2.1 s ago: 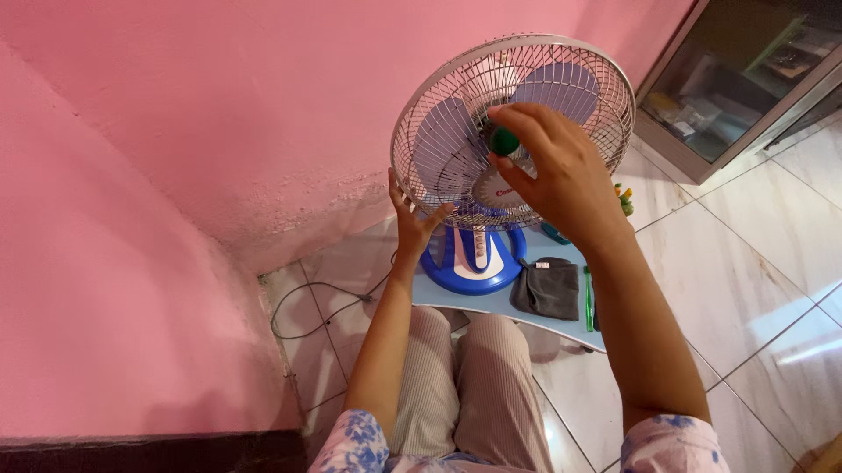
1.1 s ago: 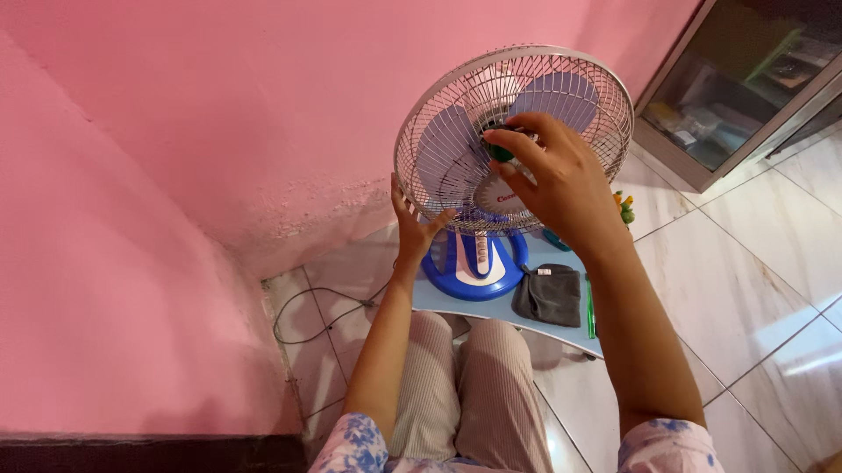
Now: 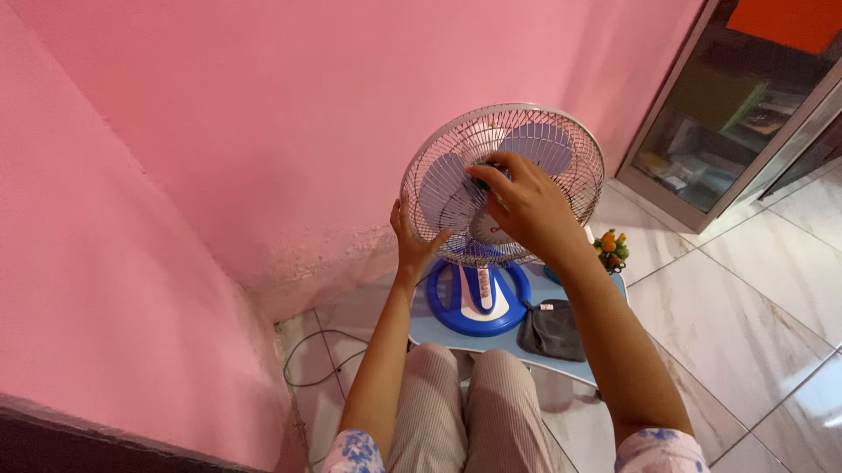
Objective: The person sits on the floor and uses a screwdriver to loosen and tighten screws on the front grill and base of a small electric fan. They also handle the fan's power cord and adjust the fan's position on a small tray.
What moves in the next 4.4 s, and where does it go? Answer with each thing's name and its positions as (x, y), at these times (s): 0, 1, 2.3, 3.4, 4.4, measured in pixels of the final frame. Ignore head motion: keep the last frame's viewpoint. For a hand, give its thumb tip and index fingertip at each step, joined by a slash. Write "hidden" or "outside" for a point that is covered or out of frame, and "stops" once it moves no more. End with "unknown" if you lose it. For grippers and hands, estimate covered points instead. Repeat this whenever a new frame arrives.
right hand: (486, 195)/(472, 170) (486, 205)/(479, 165) (478, 202)/(492, 164) (483, 200)/(496, 166) (481, 202)/(493, 160)

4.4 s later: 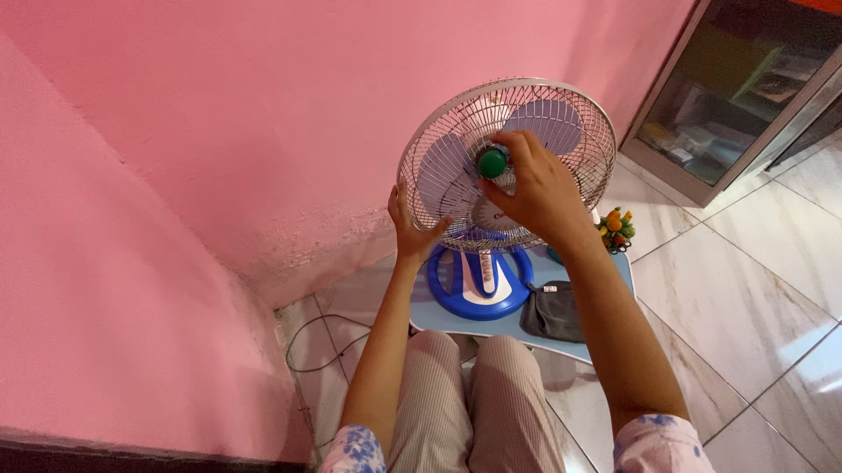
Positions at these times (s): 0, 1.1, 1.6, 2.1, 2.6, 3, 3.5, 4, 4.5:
green and black screwdriver: (491, 162) (497, 164) (519, 172) (538, 177) (572, 184) (639, 198) (688, 221) (697, 227) (699, 229)
right hand: (483, 186)/(495, 140) (481, 185)/(498, 142) (506, 193)/(534, 146) (525, 194)/(564, 149) (556, 201)/(606, 157) (628, 215)/(693, 189) (687, 240)/(751, 225) (698, 243)/(755, 228) (698, 248)/(753, 226)

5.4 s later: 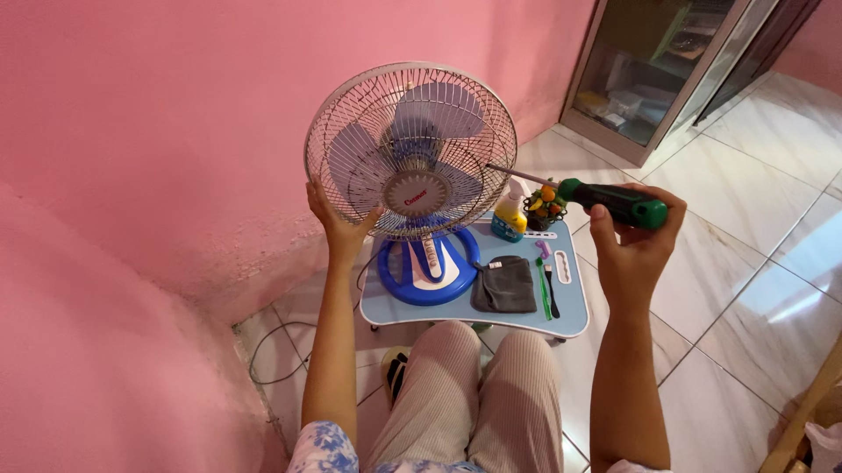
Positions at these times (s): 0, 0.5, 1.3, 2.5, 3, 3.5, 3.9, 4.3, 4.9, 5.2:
green and black screwdriver: (587, 194) (594, 197) (539, 180) (511, 179) (503, 172) (501, 174) stops
left hand: (383, 210)/(314, 179) (383, 211)/(313, 179) (383, 208)/(349, 177) (433, 215)/(413, 179) (416, 216)/(366, 212) (407, 215)/(335, 213) stops
right hand: (595, 209)/(638, 191) (603, 214)/(647, 195) (552, 194)/(576, 174) (521, 188)/(535, 177) (516, 183)/(539, 172) (517, 192)/(536, 170) (509, 197)/(537, 164) (515, 191)/(538, 172) (513, 194)/(534, 172) (510, 195)/(532, 163)

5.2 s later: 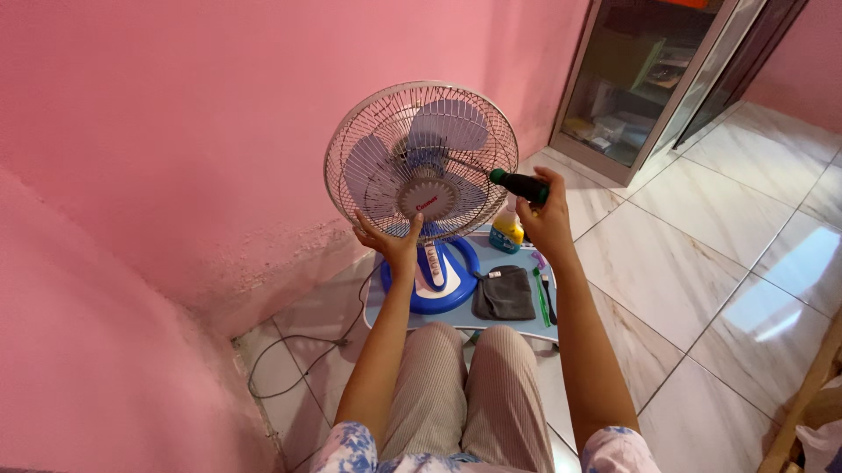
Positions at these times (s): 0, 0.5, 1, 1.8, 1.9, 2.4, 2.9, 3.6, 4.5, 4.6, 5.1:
green and black screwdriver: (507, 180) (503, 183) (503, 183) (502, 184) (503, 184) (503, 184) (504, 184) (502, 184) (519, 192) (519, 193) (537, 204)
right hand: (519, 196)/(538, 168) (519, 197)/(536, 183) (513, 204)/(532, 176) (514, 200)/(529, 180) (516, 201)/(532, 184) (516, 205)/(530, 175) (517, 201)/(532, 184) (515, 201)/(532, 183) (533, 204)/(548, 189) (532, 207)/(547, 191) (554, 216)/(571, 203)

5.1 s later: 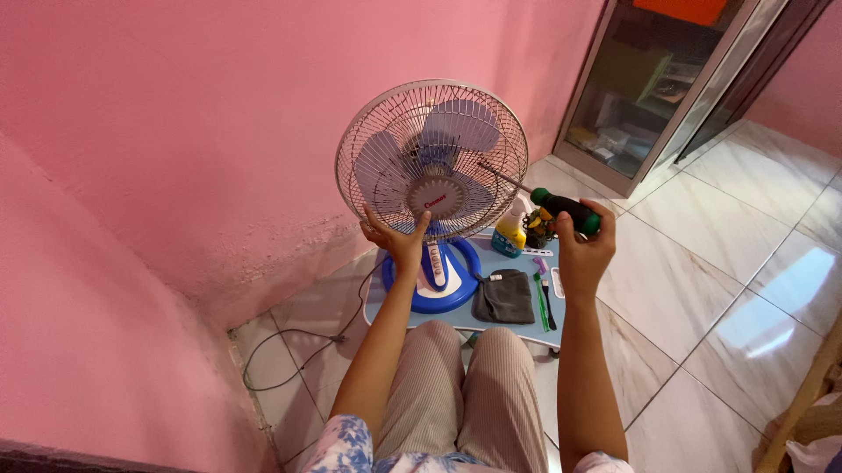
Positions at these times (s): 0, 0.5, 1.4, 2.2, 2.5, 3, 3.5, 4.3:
green and black screwdriver: (547, 201) (568, 217) (587, 258) (476, 282) (462, 284) (450, 291) (455, 297) (461, 303)
left hand: (430, 215)/(362, 208) (429, 215)/(362, 208) (415, 216)/(361, 209) (395, 229)/(364, 215) stops
right hand: (563, 213)/(581, 202) (584, 230)/(606, 219) (610, 277)/(636, 265) (484, 304)/(500, 285) (466, 308)/(481, 288) (452, 316)/(466, 300) (460, 320)/(478, 313) (471, 324)/(484, 323)

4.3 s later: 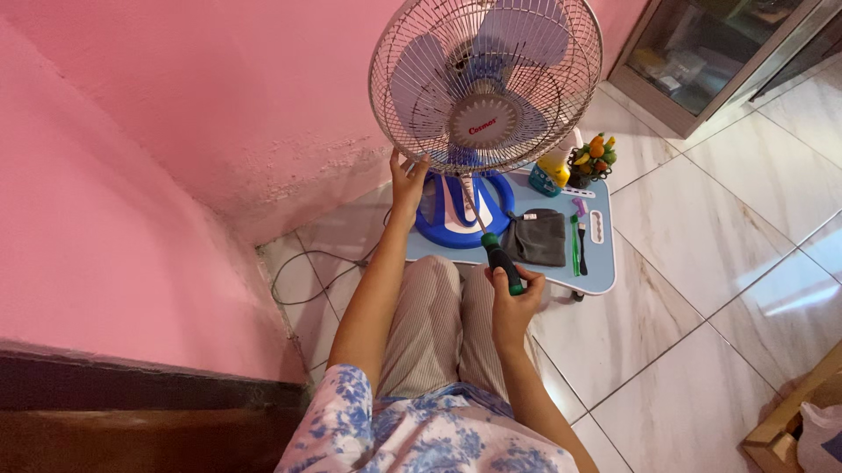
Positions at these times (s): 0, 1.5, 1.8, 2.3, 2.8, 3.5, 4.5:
green and black screwdriver: (492, 247) (459, 203) (459, 211) (455, 214) (457, 199) stops
left hand: (427, 157)/(399, 147) (421, 161)/(398, 151) (421, 159)/(399, 152) (421, 161)/(400, 151) (421, 161)/(399, 152) (421, 163)/(400, 151) (406, 169)/(413, 159)
right hand: (501, 270)/(514, 270) (470, 220)/(462, 217) (474, 223)/(455, 222) (457, 230)/(451, 230) (465, 209)/(452, 210) (462, 211)/(454, 214) (464, 216)/(459, 218)

